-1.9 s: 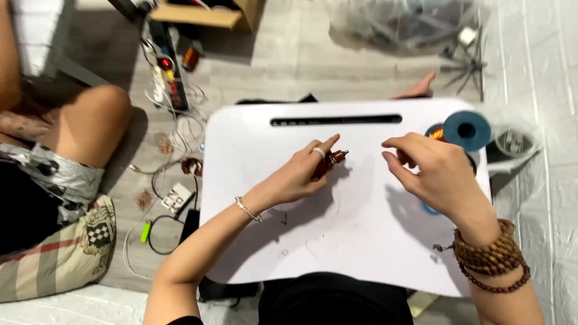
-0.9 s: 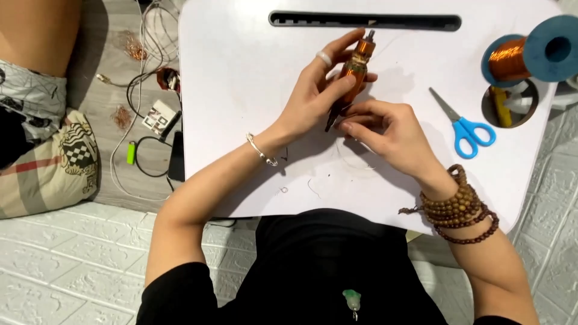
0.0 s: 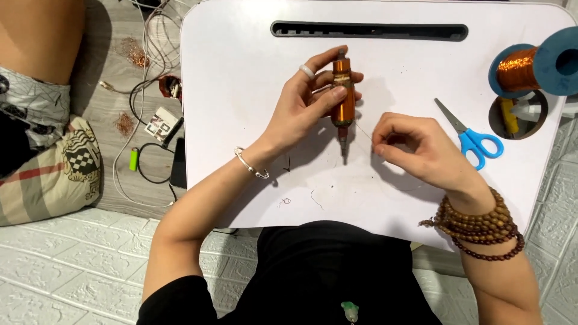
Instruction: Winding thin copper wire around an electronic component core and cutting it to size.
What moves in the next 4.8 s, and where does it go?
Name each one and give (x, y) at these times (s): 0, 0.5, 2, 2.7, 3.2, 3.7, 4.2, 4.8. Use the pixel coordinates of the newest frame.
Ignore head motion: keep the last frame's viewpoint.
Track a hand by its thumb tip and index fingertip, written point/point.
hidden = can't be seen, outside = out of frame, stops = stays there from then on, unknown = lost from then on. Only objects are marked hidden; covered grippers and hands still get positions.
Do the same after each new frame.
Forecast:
copper-wound motor armature: (342, 102) (351, 109) (358, 111) (353, 104) (352, 107) (352, 103) stops
thin strand of copper wire: (367, 135) (380, 141) (405, 108) (440, 95) (417, 86) (414, 98) (410, 90) (420, 82)
left hand: (342, 95)/(343, 48) (352, 125)/(366, 69) (353, 127)/(367, 95) (342, 125)/(355, 85) (339, 121)/(356, 89) (345, 118)/(346, 86) stops
right hand: (376, 153)/(376, 154) (403, 157)/(400, 159) (455, 88)/(441, 90) (542, 60)/(498, 61) (534, 70)/(499, 59) (433, 103)/(432, 92) (431, 96)/(430, 81) (451, 86)/(453, 63)

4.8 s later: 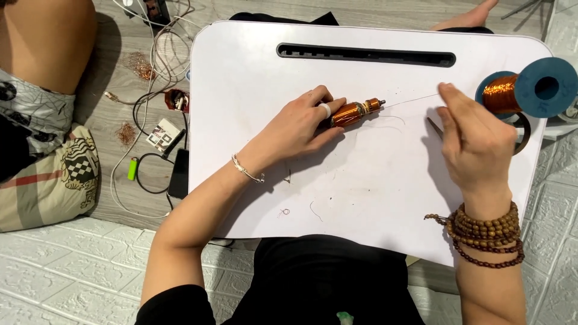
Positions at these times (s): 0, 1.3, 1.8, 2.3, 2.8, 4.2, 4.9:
copper-wound motor armature: (349, 114) (350, 144) (353, 143) (352, 144) (341, 149) (351, 141) (352, 139)
blue-handled scissors: (440, 134) (440, 134) (440, 134) (440, 134) (444, 138) (402, 146) (404, 143)
thin strand of copper wire: (414, 99) hidden hidden hidden hidden (313, 77) (341, 73)
left hand: (342, 129)/(343, 101) (352, 148)/(354, 143) (358, 149)/(358, 149) (350, 151)/(351, 152) (322, 135)/(333, 124) (332, 130)/(336, 118) (336, 132)/(343, 117)
right hand: (442, 104)/(443, 83) (472, 192)/outside (356, 161)/(355, 132) (353, 159)/(354, 134) (427, 158)/(440, 142) (413, 154)/(422, 141) (413, 149)/(425, 140)

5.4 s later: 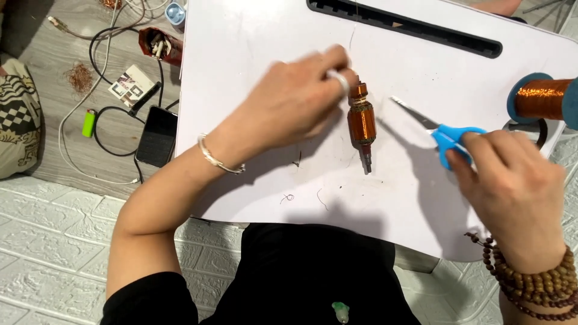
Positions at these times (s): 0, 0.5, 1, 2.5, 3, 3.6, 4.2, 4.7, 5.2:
blue-handled scissors: (441, 133) (425, 162) (419, 161) (466, 150) hidden hidden (493, 183) stops
thin strand of copper wire: (352, 38) (363, 46) (363, 46) (349, 76) (429, 68) (493, 121) (478, 88) (485, 55) (500, 12)
left hand: (338, 87)/(336, 85) (365, 152)/(371, 134) (372, 146)/(377, 141) (358, 131)/(363, 137) (396, 159)/(392, 162) (513, 183)/outside (513, 138)/(550, 110) (498, 23)/(515, 32) outside
right hand: (458, 141)/(470, 138) (432, 174)/(451, 160) (427, 168)/(439, 161) (467, 167)/(482, 171) (477, 157)/(466, 114) (523, 172)/(522, 169) (519, 136)/(515, 119) outside/(577, 97) outside

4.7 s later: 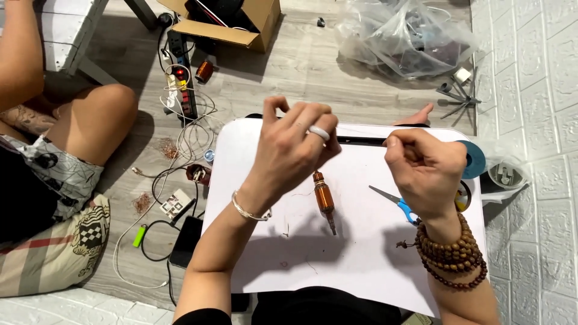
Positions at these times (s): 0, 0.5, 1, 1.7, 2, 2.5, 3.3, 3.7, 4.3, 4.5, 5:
copper-wound motor armature: (324, 199) (324, 199) (324, 199) (324, 199) (324, 199) (324, 199) (324, 199) (324, 199) (327, 199) (364, 191) hidden
blue spool of copper wire: (470, 160) (470, 160) (470, 160) (470, 160) (470, 160) (470, 160) (390, 159) (345, 161) stops
thin strand of copper wire: (363, 138) (366, 120) (400, 149) (367, 151) (365, 156) (366, 143) (279, 90) (274, 87) (306, 93) (305, 96) (308, 104)
left hand: (327, 123)/(332, 125) (296, 100)/(293, 100) (350, 150)/(355, 117) (357, 157)/(364, 148) (353, 164)/(353, 162) (310, 150)/(312, 149) (269, 94)/(267, 93) (259, 90)/(256, 90) (269, 95)/(266, 95) (269, 97)/(265, 99) (277, 108)/(274, 106)
right hand: (394, 132)/(384, 146) (433, 115)/(429, 115) (415, 149)/(412, 145) (368, 158)/(365, 153) (370, 165)/(368, 169) (421, 142)/(422, 140) (388, 175)/(399, 136) (334, 194)/(365, 167) (318, 208)/(323, 194) (359, 200)/(362, 182) (354, 164)/(360, 161)

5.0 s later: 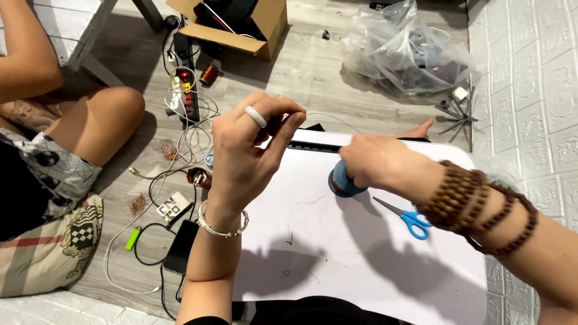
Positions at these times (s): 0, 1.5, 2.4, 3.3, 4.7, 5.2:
thin strand of copper wire: (327, 115) (378, 164) (375, 160) (378, 201) (383, 204) (377, 194)
left hand: (304, 117)/(302, 115) (360, 159)/(361, 157) (366, 160)/(357, 162) (366, 179)/(362, 179) (377, 174)/(379, 173) (374, 175)/(377, 173)
right hand: (363, 175)/(369, 173) (390, 175)/(387, 170) (382, 184)/(373, 161) (375, 188)/(369, 159) (384, 238)/(375, 230) (380, 207)/(372, 211)

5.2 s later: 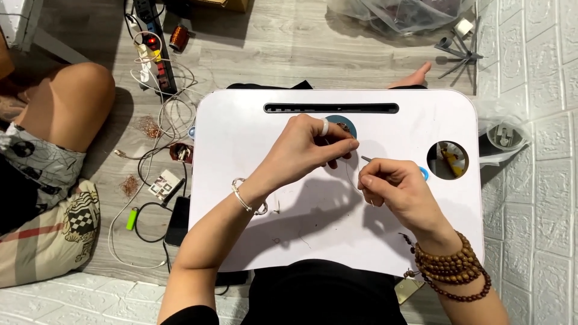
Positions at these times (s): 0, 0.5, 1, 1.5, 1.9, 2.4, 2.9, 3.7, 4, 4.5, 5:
thin strand of copper wire: (358, 167) (357, 165) (362, 166) (356, 145) (354, 147) (364, 146) (371, 148) (382, 150) (382, 146) (381, 148) (378, 152)
left hand: (350, 147)/(354, 145) (351, 141)/(353, 143) (355, 139)/(356, 140) (354, 134)/(354, 136) (341, 133)/(347, 114) (351, 132)/(354, 130) (347, 130)/(347, 131) (347, 130)/(355, 130) (348, 132)/(358, 133) (345, 128)/(353, 130) (345, 128)/(354, 129)
right hand: (363, 180)/(356, 184) (365, 185)/(362, 196) (381, 160)/(373, 152) (354, 151)/(356, 141) (360, 151)/(350, 157) (380, 156)/(370, 168) (395, 162)/(383, 176) (415, 169)/(403, 179) (416, 166)/(403, 178) (419, 170)/(408, 183) (425, 178)/(410, 185)

